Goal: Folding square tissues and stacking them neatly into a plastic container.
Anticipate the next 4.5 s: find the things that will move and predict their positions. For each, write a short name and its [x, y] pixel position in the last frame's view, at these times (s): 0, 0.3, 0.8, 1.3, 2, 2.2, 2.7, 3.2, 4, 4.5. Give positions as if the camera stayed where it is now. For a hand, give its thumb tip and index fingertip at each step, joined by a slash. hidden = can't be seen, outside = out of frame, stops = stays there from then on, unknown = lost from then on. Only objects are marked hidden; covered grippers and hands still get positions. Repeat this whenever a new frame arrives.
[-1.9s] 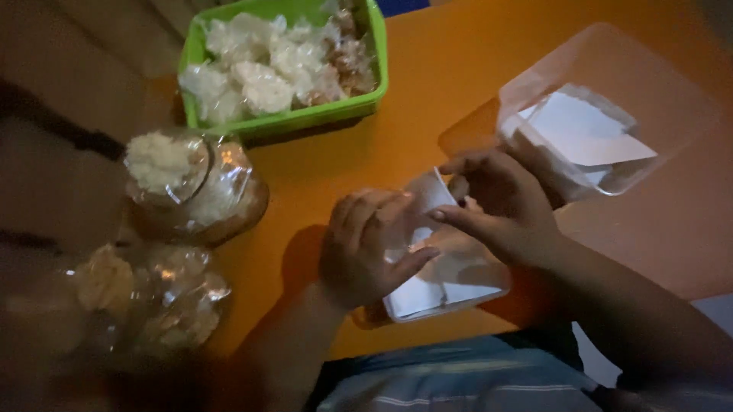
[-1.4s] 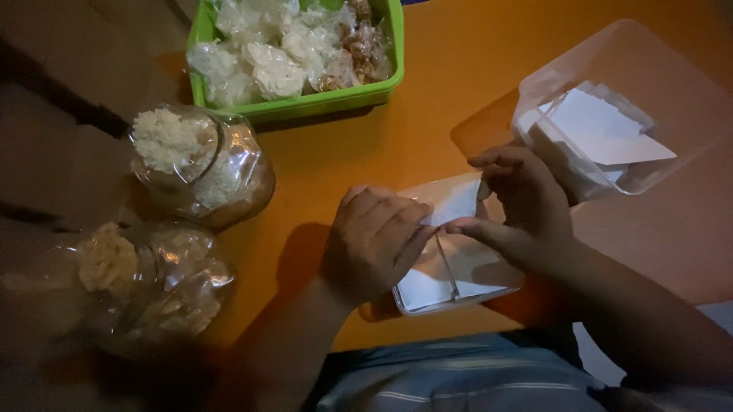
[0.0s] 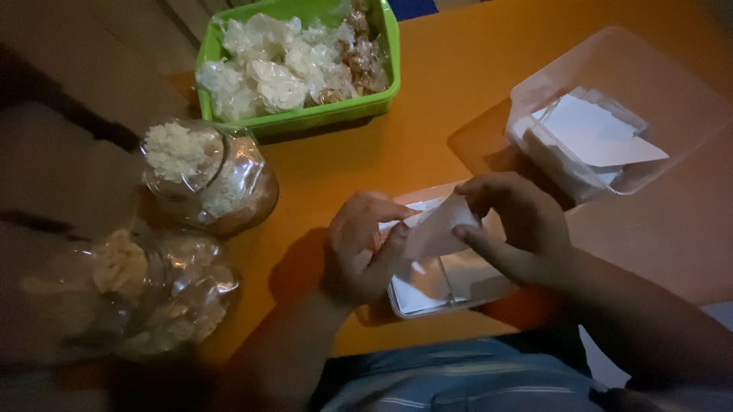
white square tissue: [435, 231] [440, 227] [440, 237] [439, 224] [441, 203] [448, 202] [449, 207] [445, 208] [459, 195] [447, 219]
left hand: [401, 226]/[410, 216] [401, 230]/[405, 221] [447, 254]/[438, 235] [437, 237]/[432, 235] [405, 217]/[403, 212] [406, 225]/[401, 220] [422, 227]/[411, 205] [397, 204]/[396, 198] [443, 270]/[437, 219] [419, 212]/[417, 210]
right hand: [455, 231]/[460, 195] [465, 210]/[474, 164] [445, 242]/[444, 237] [455, 224]/[455, 224] [488, 204]/[504, 175] [489, 198]/[492, 170] [495, 193]/[487, 188] [496, 195]/[491, 188] [484, 221]/[473, 210] [469, 213]/[468, 215]

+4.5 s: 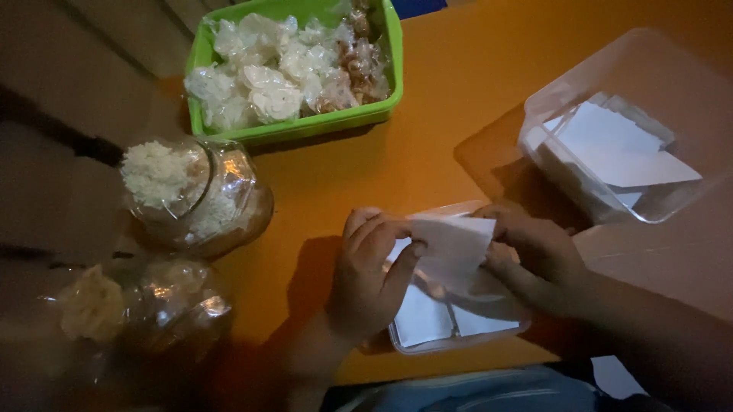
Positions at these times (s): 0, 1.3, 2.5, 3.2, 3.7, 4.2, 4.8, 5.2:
white square tissue: [451, 250] [456, 241] [425, 262] [419, 270] [411, 264] [423, 258] [419, 262] [411, 267]
left hand: [420, 244]/[418, 238] [410, 244]/[408, 240] [388, 234]/[382, 219] [401, 239]/[393, 221] [385, 229]/[383, 212] [383, 226]/[375, 209] [383, 226]/[379, 208] [384, 230]/[383, 221]
right hand: [476, 243]/[475, 244] [505, 240]/[524, 224] [454, 313]/[445, 297] [464, 320]/[452, 301] [453, 319]/[438, 283] [455, 325]/[446, 279] [460, 304]/[438, 284] [457, 325]/[420, 287]

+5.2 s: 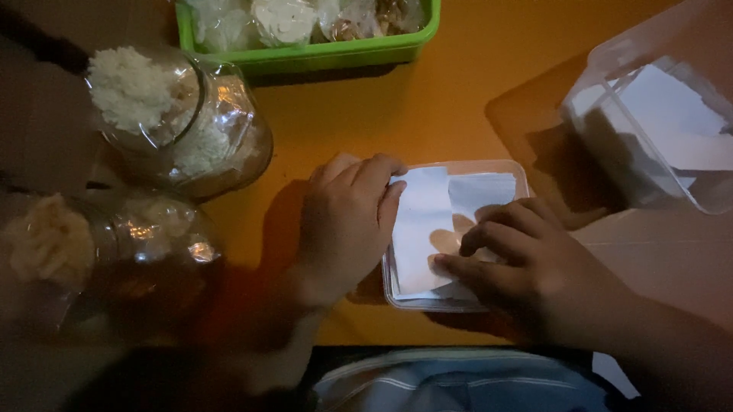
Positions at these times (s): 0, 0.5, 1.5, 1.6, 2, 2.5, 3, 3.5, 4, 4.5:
white square tissue: [423, 231] [422, 236] [422, 257] stops
white square tissue: [671, 124] [671, 124] [671, 124] [671, 124] [671, 124] [671, 124] [671, 124] [698, 122] outside [638, 165]
left hand: [400, 187]/[400, 177] [407, 192]/[410, 169] [426, 252]/[423, 207] [431, 273]/[427, 212] [427, 276]/[425, 211] [453, 268]/[444, 198] [560, 228]/[556, 185] [695, 166]/[719, 134] outside [654, 180]/[643, 172]
right hand: [467, 299]/[434, 255] [460, 300]/[430, 258] [481, 280]/[460, 239] [489, 273]/[473, 217] [500, 303]/[469, 206] [494, 262]/[494, 189] outside outside outside outside

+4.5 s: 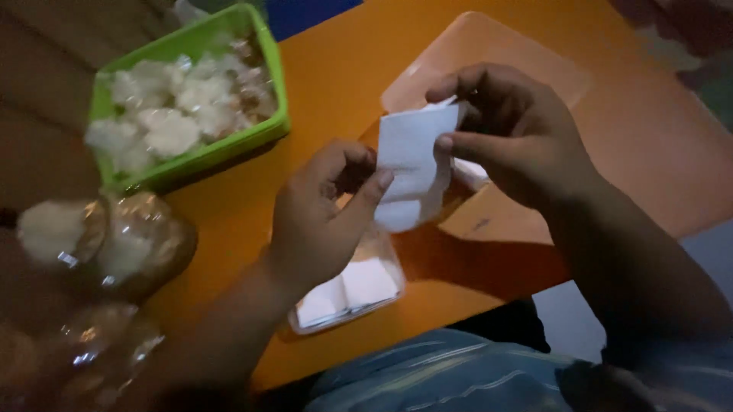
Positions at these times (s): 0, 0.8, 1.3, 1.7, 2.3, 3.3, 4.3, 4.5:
white square tissue: [412, 162] [318, 216] [328, 216] [341, 222] [323, 201] [332, 226] [321, 227] [319, 229]
left hand: [384, 176]/[376, 173] [266, 237]/[262, 223] [276, 239]/[267, 223] [283, 265]/[284, 228] [259, 237]/[261, 235] [264, 234]/[260, 236] [247, 245]/[254, 241] [245, 249]/[251, 238]
right hand: [445, 147]/[441, 97] [324, 220]/[331, 182] [336, 218]/[334, 185] [359, 211]/[357, 170] [360, 166]/[349, 143] [355, 186]/[358, 187] [348, 205]/[345, 197] [344, 219]/[343, 208]

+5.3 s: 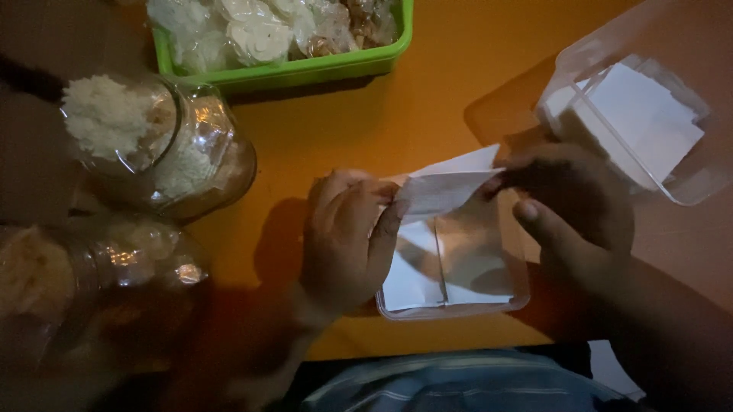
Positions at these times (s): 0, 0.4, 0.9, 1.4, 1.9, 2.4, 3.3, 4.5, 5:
white square tissue: [447, 188] [446, 219] [449, 207] [447, 186] [445, 228] [444, 250] [459, 240] [472, 241] [477, 237]
left hand: [401, 202]/[396, 198] [427, 229]/[437, 219] [419, 216]/[425, 206] [418, 212]/[402, 171] [431, 214]/[421, 220] [436, 249]/[450, 240] [412, 235]/[422, 224] [427, 256]/[440, 232] [423, 277]/[433, 246]
right hand: [521, 204]/[509, 165] [451, 249]/[456, 225] [468, 222]/[477, 196] [489, 189]/[505, 179] [490, 225]/[486, 203] [459, 257]/[460, 246] [537, 263]/[520, 175] [500, 242]/[490, 231] [502, 224]/[490, 189]

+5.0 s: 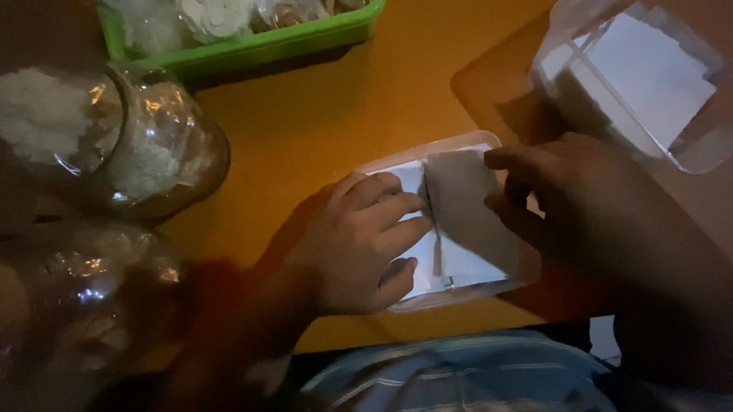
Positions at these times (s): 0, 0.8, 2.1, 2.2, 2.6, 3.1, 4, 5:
left hand: [412, 265]/[422, 232] [426, 292]/[440, 236] [447, 297]/[452, 228] [450, 296]/[455, 225] [449, 290]/[445, 218] [447, 294]/[441, 222] [438, 310]/[408, 252] [416, 235]/[422, 204]
right hand: [496, 202]/[483, 165] [495, 221]/[472, 172] [491, 255]/[474, 164] [501, 254]/[473, 161] [486, 255]/[460, 165] [487, 258]/[459, 166] [493, 278]/[470, 225] [512, 274]/[521, 250]

